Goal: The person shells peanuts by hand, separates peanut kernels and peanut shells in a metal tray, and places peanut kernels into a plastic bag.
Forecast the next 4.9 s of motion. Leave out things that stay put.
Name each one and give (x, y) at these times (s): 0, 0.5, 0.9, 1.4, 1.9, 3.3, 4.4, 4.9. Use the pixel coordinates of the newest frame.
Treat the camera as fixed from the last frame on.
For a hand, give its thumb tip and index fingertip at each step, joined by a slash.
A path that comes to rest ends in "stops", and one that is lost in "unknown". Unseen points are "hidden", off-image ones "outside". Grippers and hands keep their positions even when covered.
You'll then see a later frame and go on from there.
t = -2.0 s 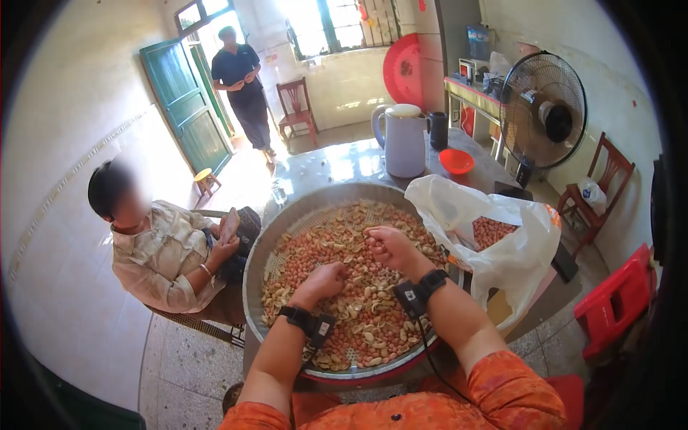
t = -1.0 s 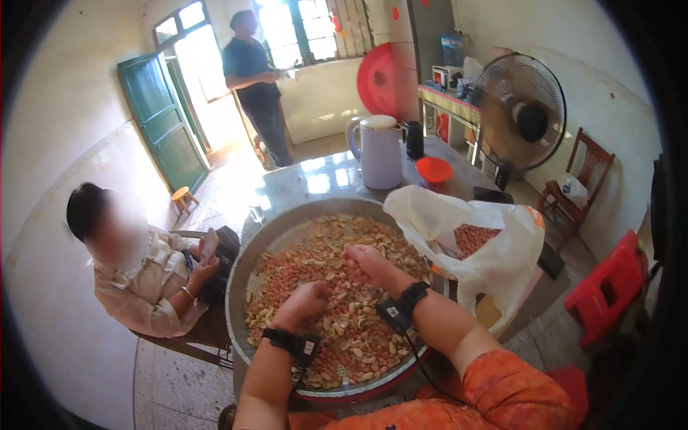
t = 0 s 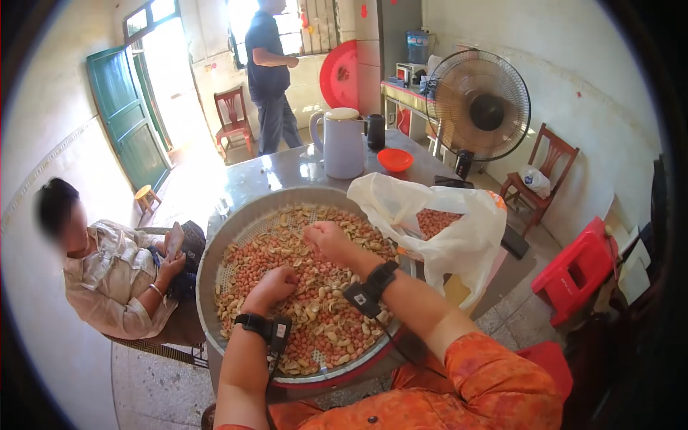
handful of peanut kernels: (317, 238) (428, 215) (424, 222) hidden hidden hidden hidden hidden
handful of peanut kernels: hidden hidden hidden hidden hidden (282, 270) (274, 253) (265, 248)
left hand: (294, 285)/(294, 279) (292, 284)/(294, 279) (291, 285)/(293, 278) (284, 282)/(289, 280) (272, 280)/(280, 275) (285, 275)/(286, 271) (245, 238)/(273, 239) (255, 236)/(268, 233)
right hand: (306, 225)/(307, 237) (420, 213)/(425, 212) (430, 222)/(426, 218) (338, 297)/(333, 281) (309, 274)/(295, 266) (286, 277)/(286, 272) (305, 229)/(298, 235) (302, 227)/(294, 237)

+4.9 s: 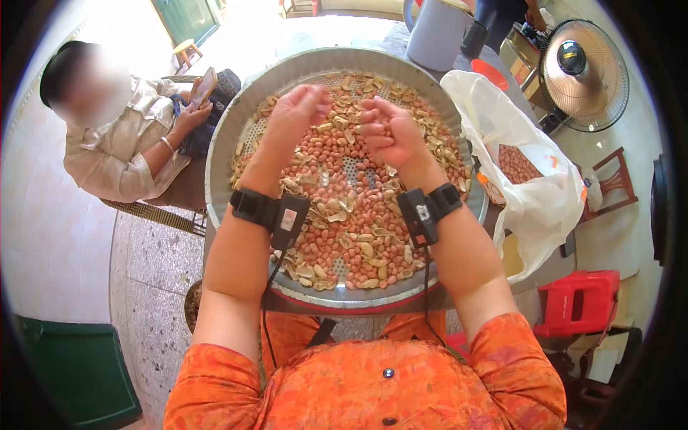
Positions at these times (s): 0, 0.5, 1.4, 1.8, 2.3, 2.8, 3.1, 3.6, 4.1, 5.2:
handful of peanut kernels: (319, 107) (388, 119) (363, 134) (358, 133) (386, 113) (367, 133) (355, 135) (388, 115) (385, 114) (418, 111)
left hand: (312, 87)/(329, 89) (330, 150)/(335, 144) (341, 133)/(342, 123) (345, 119)/(344, 112) (338, 162)/(329, 145) (316, 127)/(316, 121) (337, 122)/(332, 116) (337, 148)/(342, 141) (330, 140)/(333, 132) (340, 159)/(341, 153)
right hand: (377, 97)/(364, 105) (402, 98)/(377, 97) (378, 109)/(348, 112) (374, 105)/(344, 104) (397, 92)/(381, 91) (371, 104)/(359, 112) (356, 109)/(347, 119) (390, 91)/(381, 94) (406, 94)/(377, 89) (426, 74)/(416, 82)

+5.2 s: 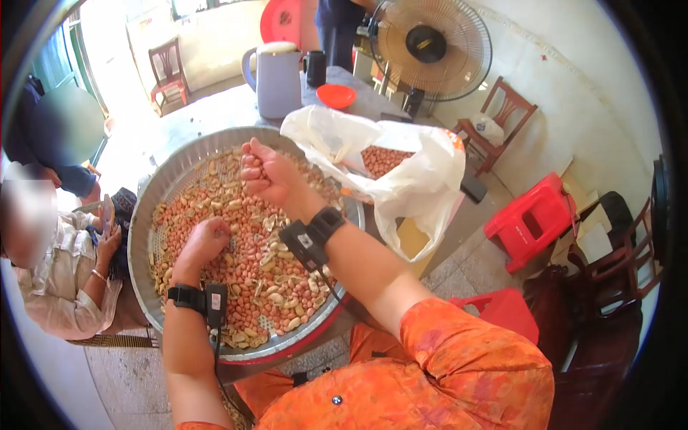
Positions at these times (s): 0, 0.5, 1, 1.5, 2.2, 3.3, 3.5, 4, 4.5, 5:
handful of peanut kernels: (259, 170) (355, 161) (362, 165) hidden hidden hidden hidden hidden hidden hidden
small handful of peanuts: hidden hidden hidden hidden hidden hidden (229, 198) (233, 199) (245, 188) (235, 214)
left hand: (225, 236)/(225, 231) (222, 235)/(225, 230) (223, 237)/(224, 230) (222, 235)/(225, 230) (229, 231)/(224, 218) (213, 205)/(213, 206) (207, 198)/(211, 199) (201, 197)/(202, 191) (210, 229)/(210, 226) (202, 226)/(203, 221)
right hand: (253, 137)/(247, 149) (344, 160)/(350, 161) (354, 167)/(361, 164) (222, 210)/(223, 192) (241, 228)/(237, 214) (233, 193)/(227, 190) (233, 188)/(223, 183) (231, 180)/(220, 188) (241, 173)/(234, 171) (229, 218)/(230, 217)

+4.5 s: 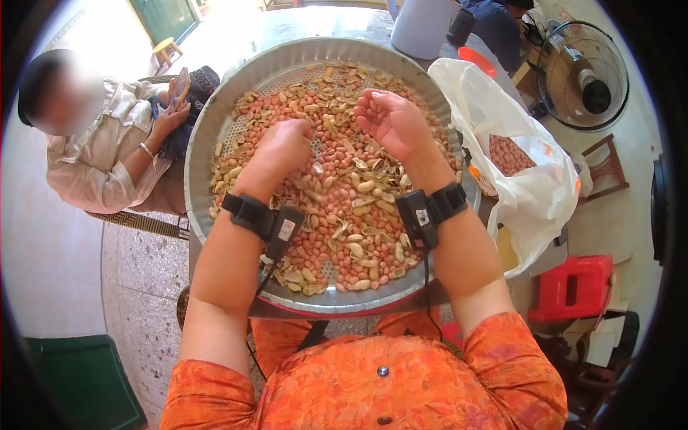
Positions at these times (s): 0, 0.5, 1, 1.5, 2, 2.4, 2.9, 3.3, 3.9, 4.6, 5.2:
small handful of peanuts: (373, 114) (347, 137) (372, 140) (363, 133) (346, 160) (362, 132) (363, 125) (337, 162) (333, 166) (352, 159) (336, 162)
left hand: (307, 142)/(307, 137) (299, 134)/(302, 129) (298, 145)/(298, 140) (302, 147)/(307, 144) (330, 180)/(333, 167) (293, 135)/(296, 128) (296, 138)/(298, 133) (310, 167)/(311, 162) (303, 155)/(303, 150) (304, 137)/(302, 133) (295, 163)/(293, 155)
right hand: (376, 95)/(367, 89) (340, 138)/(339, 137) (364, 144)/(365, 135) (357, 137)/(360, 131) (347, 170)/(342, 156) (364, 132)/(356, 132) (360, 127)/(360, 121) (336, 169)/(333, 166) (331, 175)/(331, 168) (358, 170)/(353, 167) (337, 163)/(335, 160)

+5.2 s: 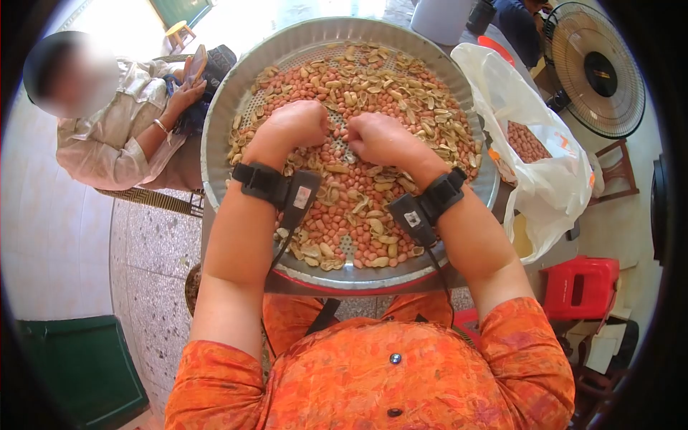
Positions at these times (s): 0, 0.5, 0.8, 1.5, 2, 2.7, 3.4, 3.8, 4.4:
small handful of peanuts: (358, 138) (367, 124) (361, 133) (370, 110) (367, 125) (363, 112) (379, 104) (377, 105) (376, 114)
left hand: (316, 137)/(314, 129) (331, 98)/(325, 103) (320, 67)/(321, 71) (341, 100)/(337, 93) (337, 111)/(339, 106) (350, 83)/(347, 81) (324, 100)/(323, 98) (327, 103)/(327, 100) (303, 97)/(296, 92)
right hand: (358, 139)/(357, 136) (367, 129)/(362, 127) (360, 136)/(361, 132) (366, 89)/(356, 95) (362, 132)/(363, 128) (362, 85)/(354, 88) (382, 70)/(376, 83) (379, 72)/(371, 86) (370, 81)/(367, 96)

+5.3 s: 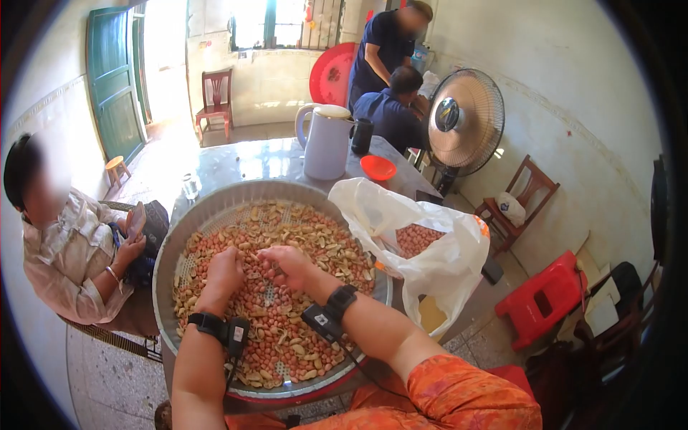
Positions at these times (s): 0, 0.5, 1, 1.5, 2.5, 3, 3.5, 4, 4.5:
small handful of peanuts: (273, 267) (272, 267) (274, 263) (272, 264) (279, 251) (273, 264) (268, 266) (276, 260) (274, 264)
left hand: (240, 257)/(238, 257) (237, 250)/(234, 253) (250, 246)/(251, 247) (251, 243)/(253, 246) (249, 244)/(250, 243) (237, 281)/(231, 272) (250, 255)/(250, 252) (243, 267)/(243, 262) (250, 247)/(250, 246)

